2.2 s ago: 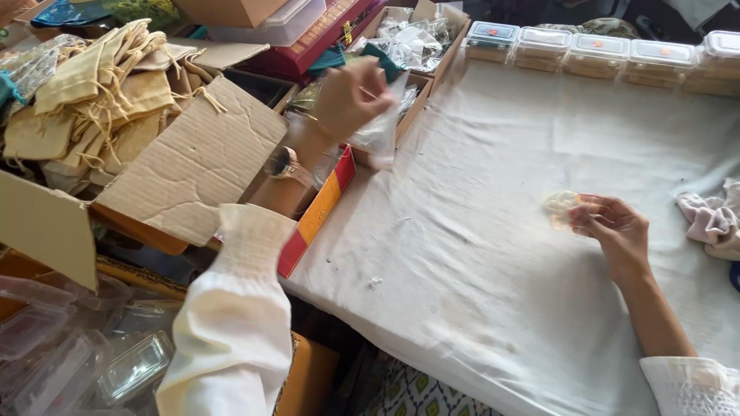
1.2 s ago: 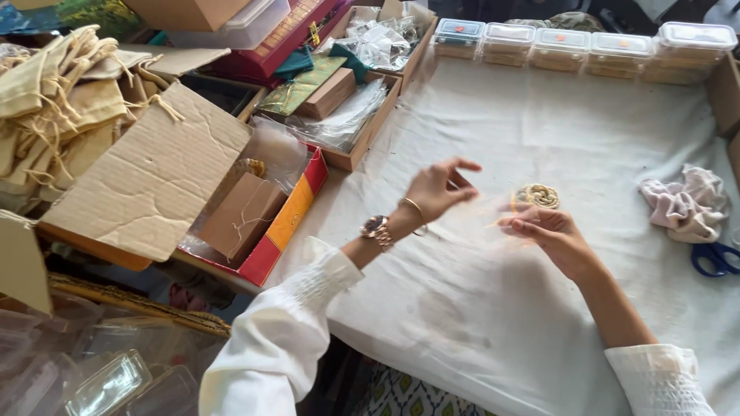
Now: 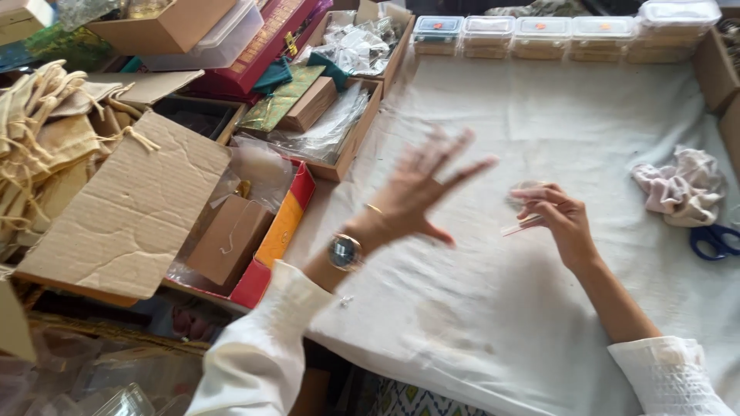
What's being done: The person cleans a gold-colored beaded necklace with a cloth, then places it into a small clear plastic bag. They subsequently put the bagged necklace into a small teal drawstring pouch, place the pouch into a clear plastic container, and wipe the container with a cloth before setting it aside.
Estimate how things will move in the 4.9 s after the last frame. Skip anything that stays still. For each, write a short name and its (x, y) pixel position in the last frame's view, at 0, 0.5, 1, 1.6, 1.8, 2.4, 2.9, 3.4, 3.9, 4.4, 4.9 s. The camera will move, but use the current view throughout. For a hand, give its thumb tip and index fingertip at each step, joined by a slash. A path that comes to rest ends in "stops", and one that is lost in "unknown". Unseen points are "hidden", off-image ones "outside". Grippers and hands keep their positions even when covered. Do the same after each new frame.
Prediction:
gold beaded necklace: (528, 194) (528, 194) (509, 183) (497, 195) (502, 194) (501, 195) (499, 193) (499, 192) (498, 187) (496, 190) (512, 188)
small clear zip bag: (521, 211) (508, 195) (449, 181) (442, 179) (442, 179) (442, 179) (442, 179) (442, 179) (442, 179) (442, 179) (454, 184)
left hand: (451, 248)/(487, 159) (504, 239)/(518, 181) (489, 208)/(477, 169) (499, 217)/(503, 176) (497, 215)/(505, 177) (491, 208)/(497, 176) (500, 210)/(488, 187) (494, 202)/(491, 186) (494, 192)/(487, 190) (503, 199)/(493, 192) (470, 209)/(467, 170)
right hand: (532, 202)/(520, 193) (527, 197)/(534, 170) (513, 203)/(522, 171) (505, 218)/(502, 189) (502, 216)/(501, 187) (499, 215)/(492, 189) (501, 214)/(494, 187) (513, 199)/(505, 186) (517, 190)/(503, 182) (507, 199)/(498, 188) (527, 192)/(519, 183)

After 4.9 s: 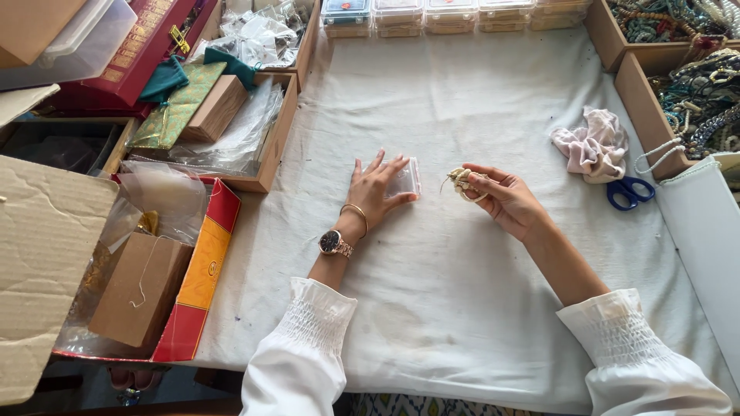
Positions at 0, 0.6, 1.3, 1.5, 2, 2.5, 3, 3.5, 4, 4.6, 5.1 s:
small clear zip bag: (400, 179) (389, 176) (398, 178) (402, 179) (402, 178) (407, 167) (420, 170) (422, 177) (430, 185) (424, 191) (427, 192)
left hand: (420, 201)/(409, 160) (458, 207)/(457, 179) (434, 196)/(421, 154) (429, 200)/(419, 170) (436, 183)/(428, 180) (427, 176)/(422, 170) (445, 194)/(430, 193) (452, 204)/(437, 201) (455, 213)/(440, 207) (449, 213)/(444, 180) (449, 217)/(449, 165)
right hand: (473, 176)/(463, 167) (467, 182)/(454, 174) (470, 181)/(460, 170) (476, 176)/(466, 165) (478, 173)/(469, 164) (472, 179)/(463, 171) (477, 173)/(466, 165) (466, 185)/(460, 170) (463, 187)/(459, 173) (459, 195)/(455, 180) (453, 200)/(451, 184)

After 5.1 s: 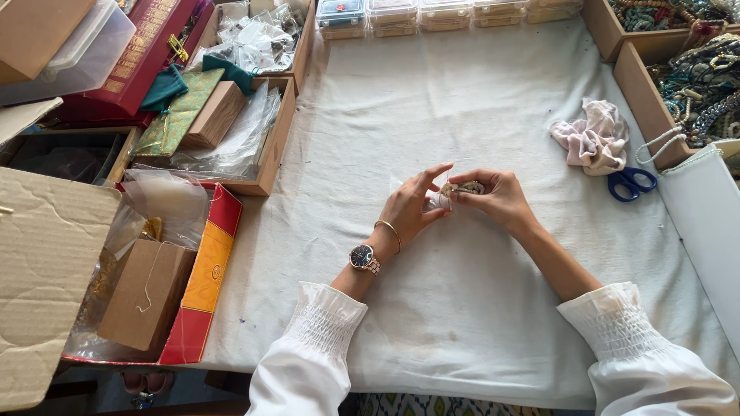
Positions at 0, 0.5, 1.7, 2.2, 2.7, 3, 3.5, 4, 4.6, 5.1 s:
small clear zip bag: (427, 188) (429, 189) (432, 186) (433, 183) (435, 179) (436, 183) (442, 175) (440, 202) stops
left hand: (450, 213)/(449, 160) (448, 202)/(445, 161) (449, 197)/(438, 177) (443, 190)/(437, 169) (444, 190)/(443, 173) (446, 191)/(445, 174) (454, 190)/(442, 167) (441, 183)/(439, 170) (443, 181)/(441, 169) (433, 176)/(434, 173)
right hand: (454, 195)/(451, 179) (452, 193)/(451, 180) (455, 189)/(452, 178) (454, 188)/(453, 178) (460, 177)/(452, 166) (454, 183)/(446, 173) (461, 176)/(455, 165) (457, 190)/(466, 141) (461, 186)/(455, 167) (456, 185)/(444, 169)

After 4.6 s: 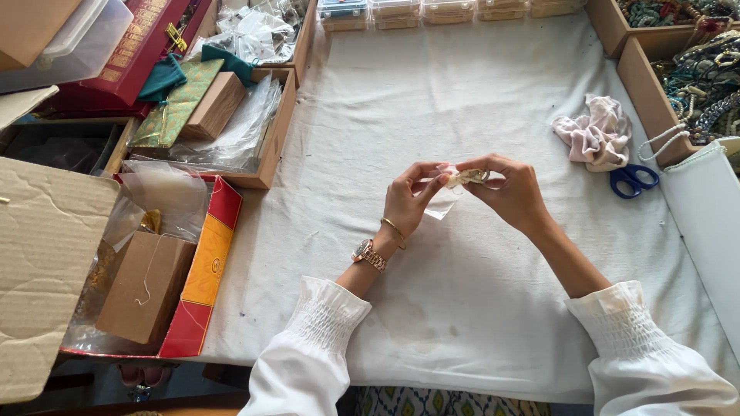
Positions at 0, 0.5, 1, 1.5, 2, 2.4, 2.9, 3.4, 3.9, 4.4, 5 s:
gold beaded necklace: (466, 178) (457, 183) (454, 171) (454, 170) (452, 183) (455, 185) (449, 190) (450, 185) (463, 182) (466, 182) (457, 182)
small clear zip bag: (443, 195) (443, 198) (445, 188) (448, 185) (446, 189) (449, 189) (449, 186) (451, 172) (461, 172) (467, 169) (457, 177)
left hand: (446, 177)/(445, 165) (437, 172)/(437, 169) (433, 167)/(434, 163) (435, 169)/(437, 163) (438, 171)/(440, 164) (441, 172)/(443, 166) (440, 168)/(441, 158) (453, 186)/(450, 168) (453, 182)/(454, 171) (455, 193)/(452, 180) (442, 179)/(439, 166)
right hand: (464, 182)/(459, 164) (459, 182)/(447, 166) (461, 182)/(464, 148) (465, 170)/(467, 141) (462, 179)/(457, 167) (464, 171)/(467, 154) (468, 174)/(465, 164) (469, 172)/(464, 167) (479, 163)/(475, 163) (489, 156)/(483, 154) (477, 170)/(476, 162)

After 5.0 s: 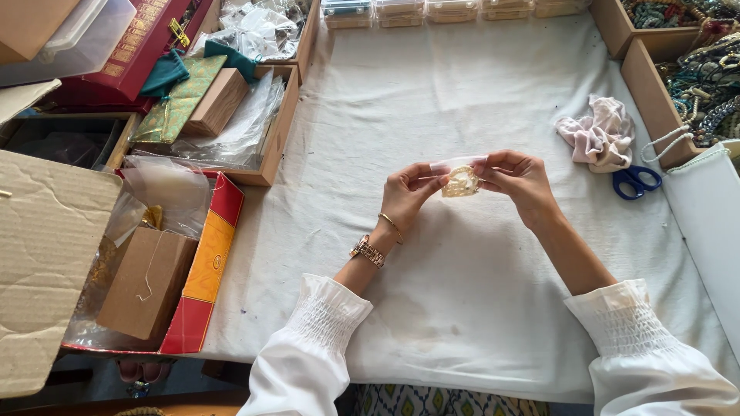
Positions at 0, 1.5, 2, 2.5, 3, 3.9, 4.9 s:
gold beaded necklace: (460, 181) (455, 175) (449, 157) (448, 157) (447, 161) (377, 126) (367, 149)
small clear zip bag: (460, 177) (454, 175) (448, 158) (447, 158) (446, 161) (378, 125) (367, 148)
left hand: (445, 178)/(443, 165) (444, 177)/(431, 151) (434, 169)/(434, 162) (433, 168)/(433, 161) (433, 169)/(430, 161) (373, 144)/(367, 136) (394, 164)/(367, 125)
right hand: (481, 169)/(479, 162) (470, 180)/(466, 158) (480, 168)/(480, 151) (476, 172)/(475, 164) (483, 160)/(477, 148) (477, 165)/(476, 151) (484, 158)/(482, 150)

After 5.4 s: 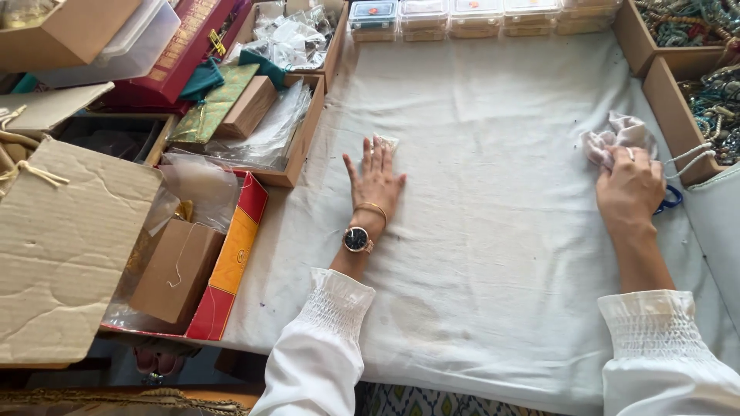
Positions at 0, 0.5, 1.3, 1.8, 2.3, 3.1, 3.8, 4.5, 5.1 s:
pale pink cloth: (616, 141) (504, 161) (473, 187) (593, 159) stops
teal drawstring pouch: (264, 67) (264, 67) (264, 67) (264, 67) (264, 67) (260, 61) (475, 180) (465, 164) (469, 167)
left hand: (403, 172)/(387, 140) (520, 315)/(518, 249) (455, 181)/(458, 170) (414, 152)/(408, 136) (298, 97)/(279, 76) (307, 90)/(282, 72) (448, 167)/(443, 148) (455, 178)/(447, 145) (460, 191)/(457, 184)
right hand: (599, 171)/(611, 154) (502, 195)/(490, 173) (474, 195)/(473, 164) (513, 161)/(540, 136) (469, 209)/(469, 176) (466, 210)/(468, 178) (484, 178)/(477, 161) (487, 168)/(493, 155) (489, 178)/(489, 163)

